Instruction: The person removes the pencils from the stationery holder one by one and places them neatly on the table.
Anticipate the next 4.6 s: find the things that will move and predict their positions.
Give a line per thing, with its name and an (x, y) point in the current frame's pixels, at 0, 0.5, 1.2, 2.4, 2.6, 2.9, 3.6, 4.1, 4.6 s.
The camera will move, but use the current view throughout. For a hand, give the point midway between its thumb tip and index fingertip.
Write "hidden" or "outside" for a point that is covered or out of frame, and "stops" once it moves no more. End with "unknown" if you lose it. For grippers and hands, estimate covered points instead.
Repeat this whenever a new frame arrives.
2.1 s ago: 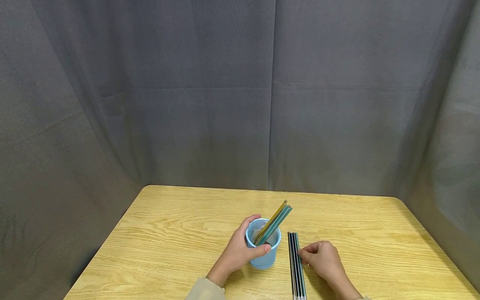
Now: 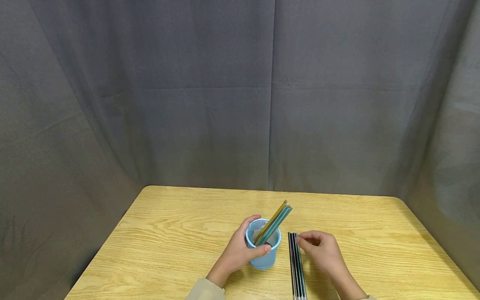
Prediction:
right hand: (294, 233) (293, 227) (288, 224) (280, 221) stops

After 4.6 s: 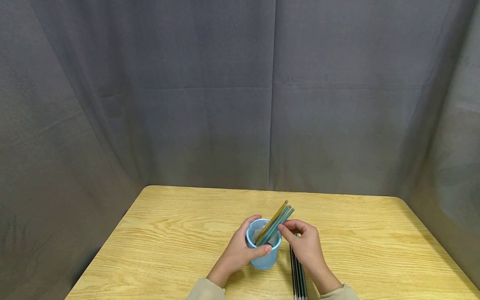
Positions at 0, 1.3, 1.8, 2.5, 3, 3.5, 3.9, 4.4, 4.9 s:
teal pencil: (278, 227) (287, 225) (290, 224) (295, 221) (300, 219) (306, 220) (309, 218) (313, 223) (313, 233)
right hand: (278, 221) (288, 216) (292, 214) (298, 212) (304, 212) (310, 212) (312, 211) (314, 212) (311, 217)

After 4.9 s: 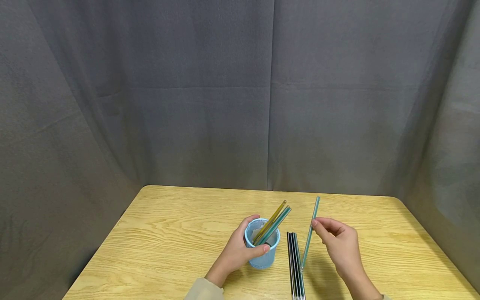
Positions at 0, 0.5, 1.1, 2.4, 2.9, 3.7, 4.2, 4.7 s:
teal pencil: (311, 232) (310, 240) (309, 247) (306, 259) (305, 263) (303, 266) stops
right hand: (309, 216) (307, 221) (305, 226) (301, 238) (300, 242) (298, 245) stops

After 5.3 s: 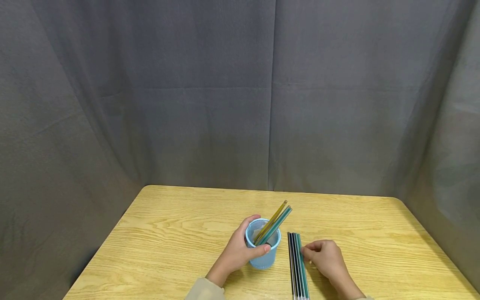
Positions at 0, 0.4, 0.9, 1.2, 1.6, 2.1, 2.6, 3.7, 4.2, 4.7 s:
right hand: (299, 245) (299, 241) (298, 235) (297, 232) (296, 227) (294, 223) (289, 221) (281, 221) (277, 222) (277, 222)

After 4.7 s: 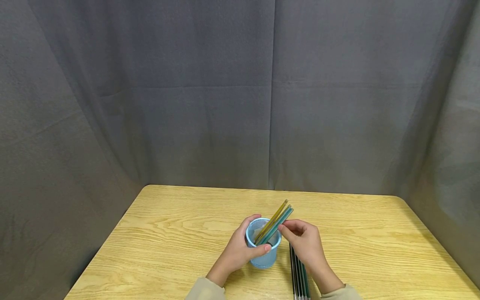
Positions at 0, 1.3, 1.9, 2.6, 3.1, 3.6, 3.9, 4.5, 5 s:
teal pencil: (277, 227) (284, 225) (288, 223) (293, 220) (295, 218) (298, 218) (299, 217) (304, 215) (308, 216)
right hand: (278, 222) (285, 217) (290, 213) (297, 210) (300, 209) (302, 208) (304, 208) (309, 206) (311, 206)

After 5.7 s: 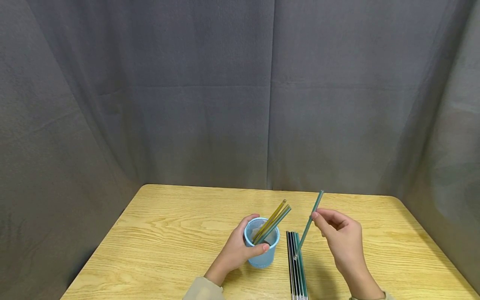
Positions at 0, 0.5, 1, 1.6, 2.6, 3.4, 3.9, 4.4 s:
teal pencil: (310, 223) (310, 230) (311, 235) (312, 241) (311, 251) (309, 259) (308, 262) (307, 264)
right hand: (310, 209) (310, 211) (310, 215) (309, 219) (306, 227) (304, 234) (303, 237) (302, 241)

